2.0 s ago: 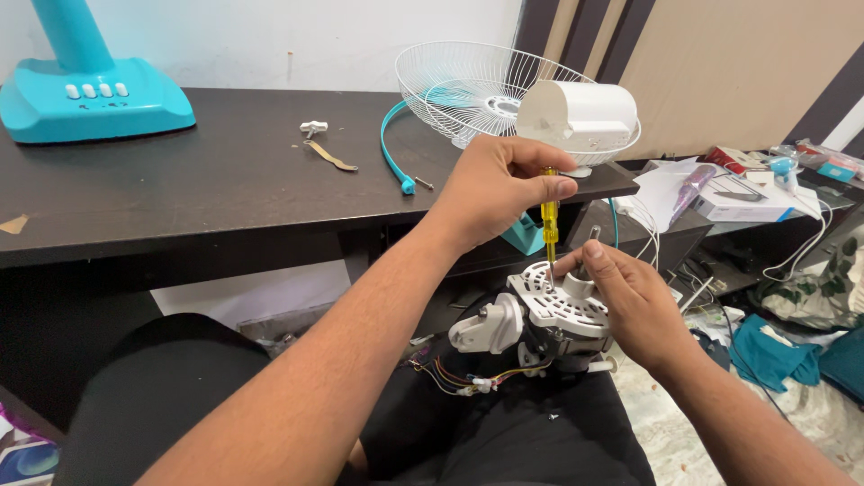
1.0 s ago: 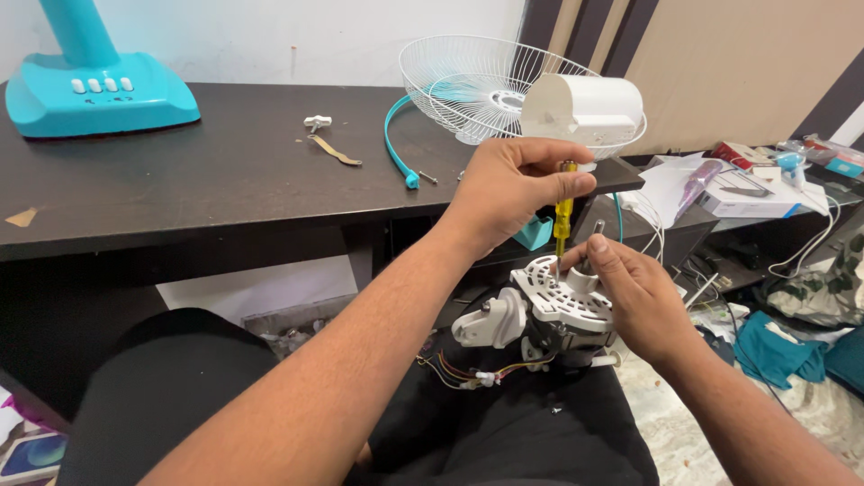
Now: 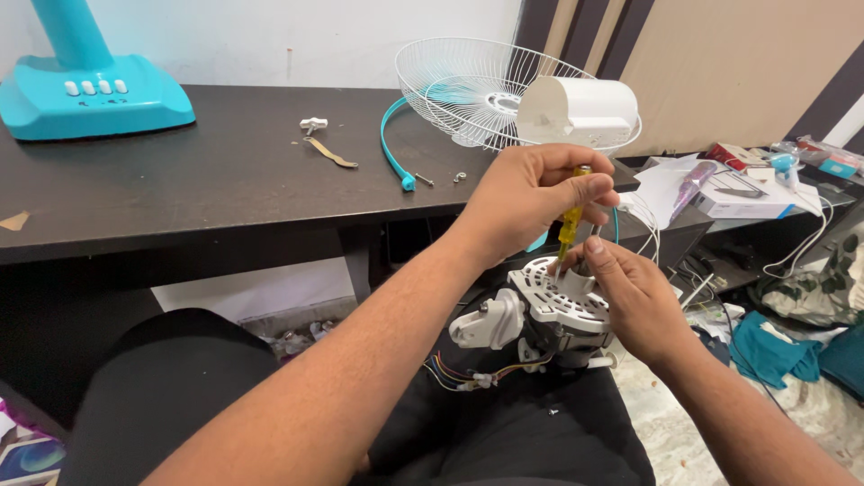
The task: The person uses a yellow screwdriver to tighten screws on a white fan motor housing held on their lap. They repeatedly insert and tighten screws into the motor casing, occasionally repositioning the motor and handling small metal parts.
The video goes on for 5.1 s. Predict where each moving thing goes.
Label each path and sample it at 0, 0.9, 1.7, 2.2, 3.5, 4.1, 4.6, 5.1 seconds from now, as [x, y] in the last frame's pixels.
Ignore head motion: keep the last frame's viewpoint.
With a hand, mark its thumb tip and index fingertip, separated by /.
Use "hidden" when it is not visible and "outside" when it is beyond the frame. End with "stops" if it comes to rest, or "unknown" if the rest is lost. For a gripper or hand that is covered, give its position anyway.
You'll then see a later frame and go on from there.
left hand: [605, 180]/[612, 176] [610, 199]/[610, 182] [575, 183]/[582, 174] [602, 194]/[605, 181] [576, 178]/[595, 170] [583, 194]/[577, 174] [583, 188]/[592, 171] [601, 197]/[615, 170]

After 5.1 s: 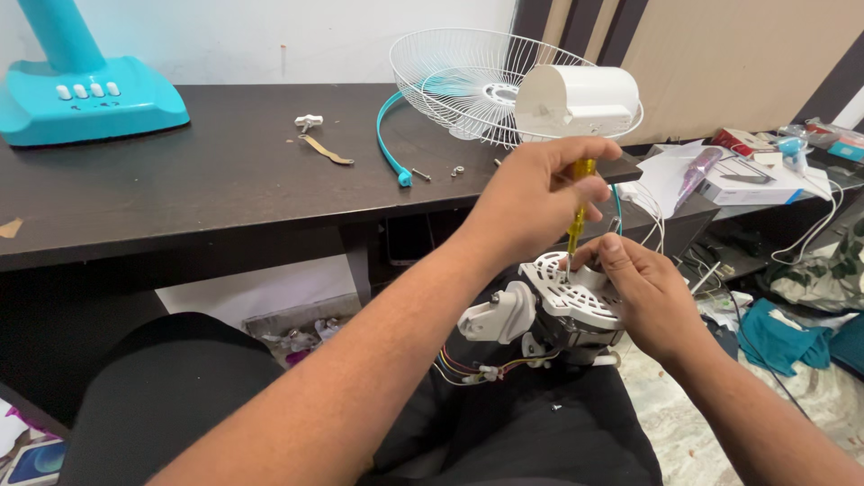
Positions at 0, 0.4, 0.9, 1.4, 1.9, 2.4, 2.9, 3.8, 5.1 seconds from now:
left hand: [601, 189]/[615, 160] [608, 186]/[606, 149] [609, 185]/[621, 170] [607, 180]/[625, 163] [608, 184]/[618, 158] [605, 187]/[608, 160] [598, 182]/[609, 164] [583, 176]/[590, 160] [580, 178]/[585, 159]

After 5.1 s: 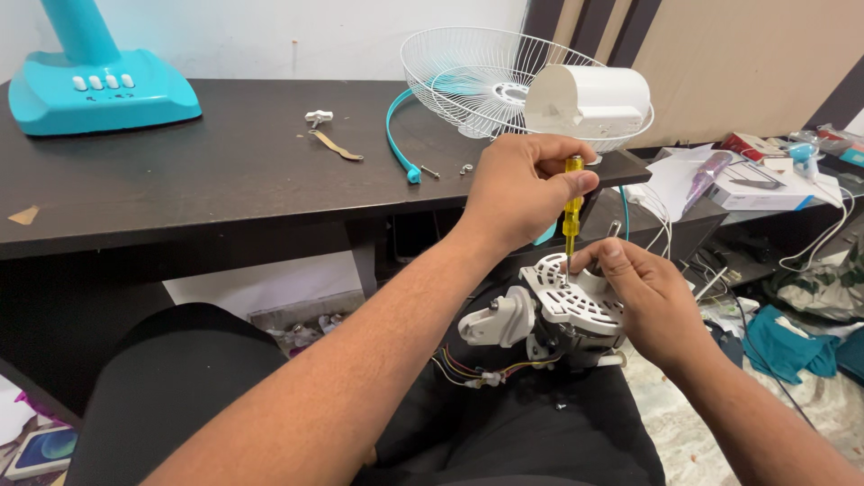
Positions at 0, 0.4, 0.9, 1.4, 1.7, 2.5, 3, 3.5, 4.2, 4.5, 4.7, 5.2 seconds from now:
left hand: [589, 179]/[594, 160] [580, 179]/[611, 160] [602, 187]/[597, 162] [600, 187]/[604, 157] [593, 181]/[619, 155] [615, 189]/[617, 156] [597, 182]/[619, 164] [616, 193]/[607, 169] [594, 176]/[600, 165] [585, 174]/[610, 159] [595, 177]/[621, 161] [605, 187]/[607, 161]

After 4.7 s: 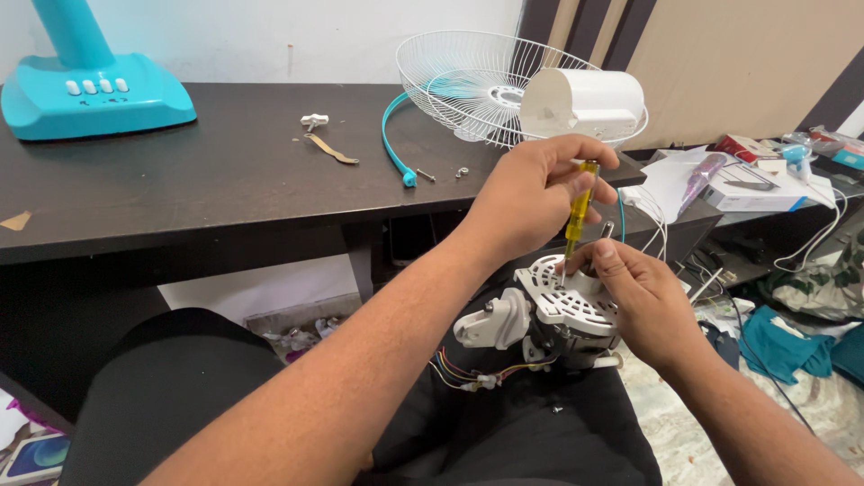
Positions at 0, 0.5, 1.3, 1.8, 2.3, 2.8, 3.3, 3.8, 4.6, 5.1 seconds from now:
left hand: [589, 179]/[614, 163] [599, 189]/[600, 162] [615, 195]/[621, 173] [598, 182]/[606, 166] [583, 175]/[608, 165] [602, 185]/[600, 166] [593, 182]/[594, 160] [588, 183]/[600, 165] [602, 182]/[600, 170] [600, 180]/[603, 163]

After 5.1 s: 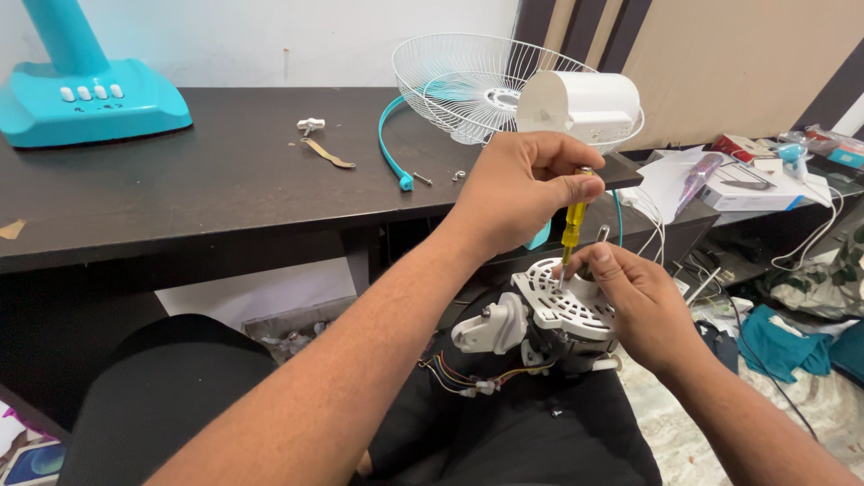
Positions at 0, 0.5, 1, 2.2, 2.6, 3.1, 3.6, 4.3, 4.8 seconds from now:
left hand: [596, 182]/[599, 165] [580, 181]/[610, 172] [602, 205]/[616, 175] [582, 186]/[597, 162] [583, 186]/[607, 165] [564, 191]/[610, 175] [587, 169]/[595, 172] [585, 171]/[589, 164] [579, 169]/[597, 163]

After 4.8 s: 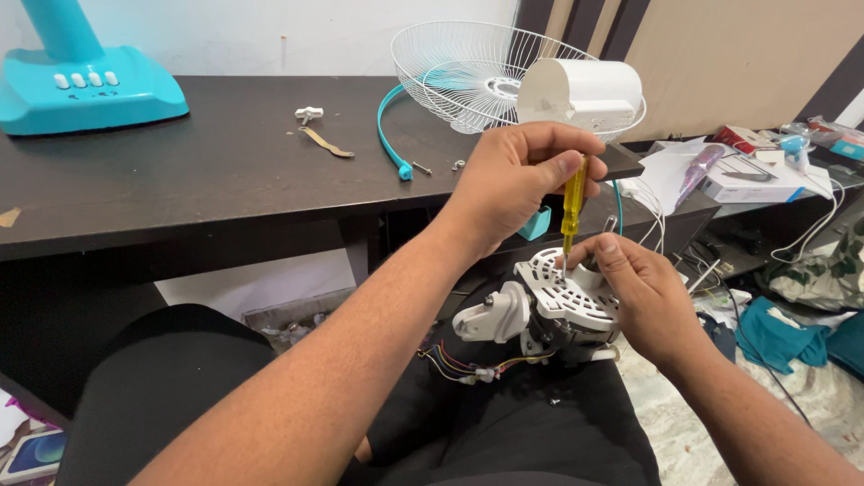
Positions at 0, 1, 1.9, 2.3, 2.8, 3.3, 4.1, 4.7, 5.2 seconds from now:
yellow screwdriver: [571, 212] [581, 218] [602, 214] [616, 222] [654, 228] [665, 239] [681, 258] [679, 258] [656, 244]
white fan motor assembly: [556, 304] [555, 304] [558, 307] [565, 312] [562, 310] [577, 335] [583, 337] [589, 338] [577, 334]
left hand: [581, 156]/[600, 150] [611, 167]/[615, 157] [598, 214]/[609, 218] [611, 225]/[618, 222] [584, 276]/[583, 272] [588, 297]/[601, 299] [589, 308]/[605, 298] [588, 309]/[603, 298] [579, 302]/[594, 296]
right hand: [602, 240]/[572, 268] [601, 239]/[573, 267] [610, 234]/[608, 210] [632, 193]/[602, 205] [668, 198]/[638, 203] [675, 212]/[707, 180] [676, 237]/[708, 212] [671, 240]/[711, 218] [688, 221]/[678, 176]

